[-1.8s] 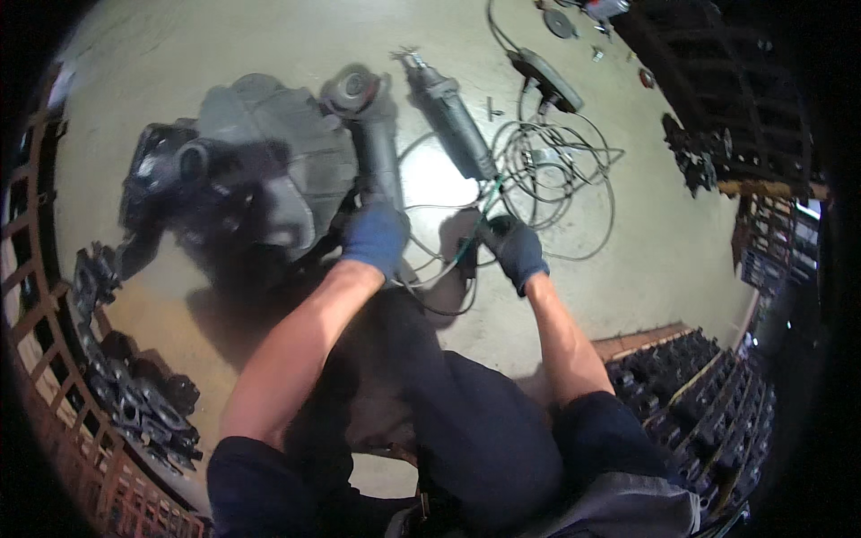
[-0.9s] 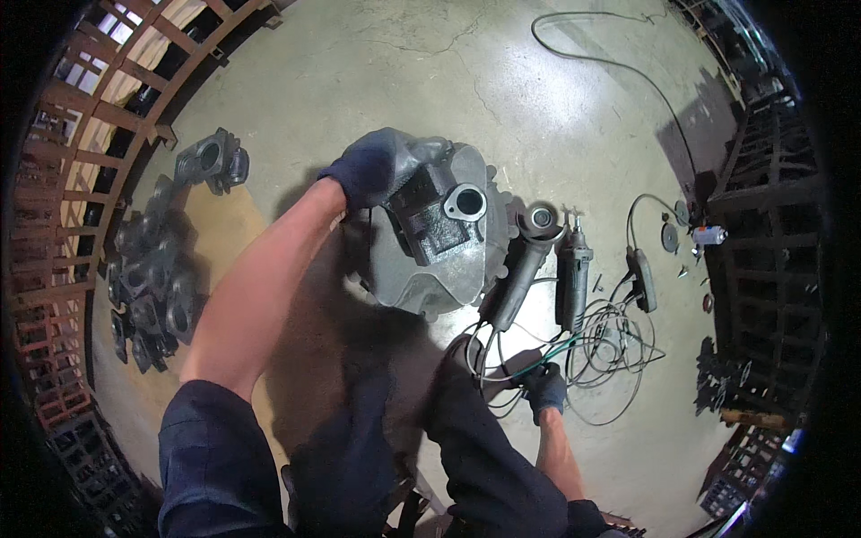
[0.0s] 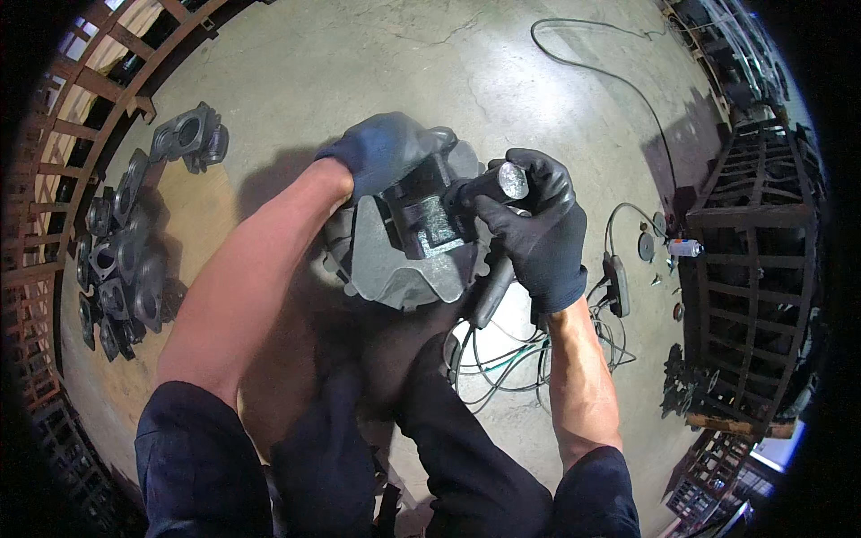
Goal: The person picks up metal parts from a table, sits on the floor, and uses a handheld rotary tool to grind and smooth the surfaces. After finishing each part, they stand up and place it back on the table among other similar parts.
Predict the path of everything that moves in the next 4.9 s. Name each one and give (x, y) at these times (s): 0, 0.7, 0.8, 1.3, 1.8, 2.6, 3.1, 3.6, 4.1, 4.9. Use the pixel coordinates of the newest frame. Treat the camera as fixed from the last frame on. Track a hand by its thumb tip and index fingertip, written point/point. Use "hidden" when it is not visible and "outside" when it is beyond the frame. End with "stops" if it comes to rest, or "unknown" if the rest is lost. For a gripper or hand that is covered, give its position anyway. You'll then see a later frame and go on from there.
short dark metal cylinder tool: (490, 187) (472, 188) (472, 188) (466, 190) (461, 191) hidden hidden hidden hidden hidden
left hand: (441, 141)/(412, 153) (419, 155)/(414, 156) (437, 142)/(420, 159) (433, 142)/(416, 149) (423, 146)/(420, 151) (426, 166)/(421, 154) (425, 162)/(418, 157) (434, 147)/(415, 153) (428, 151)/(417, 157) (433, 148)/(424, 154)
right hand: (482, 199)/(510, 164) (478, 114)/(474, 154) (478, 100)/(470, 145) (472, 128)/(474, 164) (463, 133)/(466, 161) (435, 157)/(463, 186) (430, 159)/(452, 187) (471, 141)/(465, 161) (454, 150)/(461, 184) (452, 145)/(460, 178)

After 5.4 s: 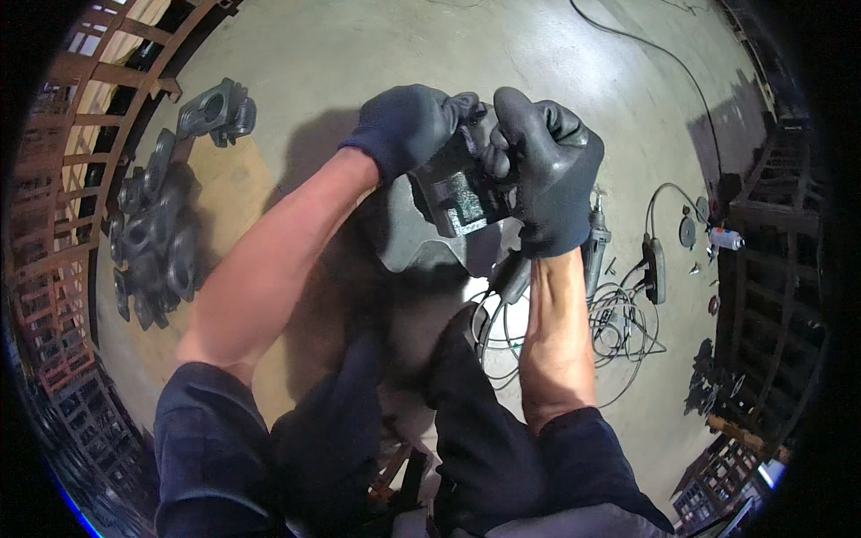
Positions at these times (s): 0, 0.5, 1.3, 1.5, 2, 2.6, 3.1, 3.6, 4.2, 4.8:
black cast metal housing: (455, 176) (459, 177) (454, 177) (457, 177) (456, 176) (455, 178) (448, 174) (480, 223) (492, 532) outside
short dark metal cylinder tool: hidden (602, 137) (502, 167) (499, 170) (500, 164) (506, 170) (581, 276) (529, 286) (540, 299) (552, 315)
left hand: (449, 113)/(439, 121) (469, 105)/(444, 122) (473, 106)/(448, 123) (472, 103)/(446, 127) (471, 104)/(447, 125) (471, 107)/(449, 123) (440, 121)/(443, 119) (488, 194)/(457, 183) outside unknown
right hand: (506, 101)/(501, 140) (651, 56)/(638, 104) (514, 119)/(508, 153) (496, 119)/(493, 151) (514, 107)/(510, 146) (505, 111)/(512, 148) (589, 256)/(579, 276) (550, 278)/(542, 283) (538, 533)/(548, 465) outside

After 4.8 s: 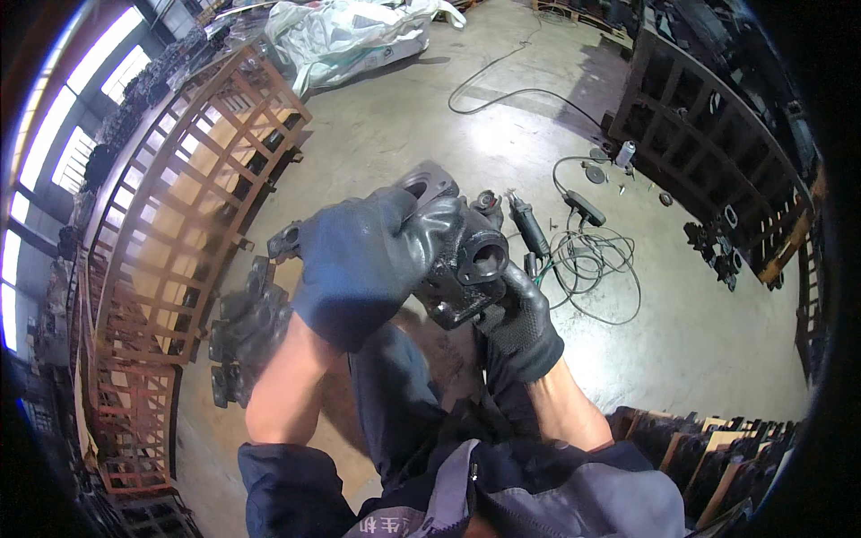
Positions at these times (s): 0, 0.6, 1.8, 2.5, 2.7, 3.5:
black cast metal housing: (444, 249) (389, 215) (240, 147) (72, 371) (72, 390) (125, 337)
left hand: (429, 221)/(408, 215) (357, 200)/(357, 210) (174, 171)/(198, 155) (86, 384)/(94, 371) (78, 399)/(87, 386) (77, 344)/(97, 333)
right hand: (475, 300)/(474, 266) (428, 216)/(424, 215) (346, 75)/(344, 96) (39, 292)/(62, 296) (43, 323)/(64, 326) (176, 329)/(176, 337)

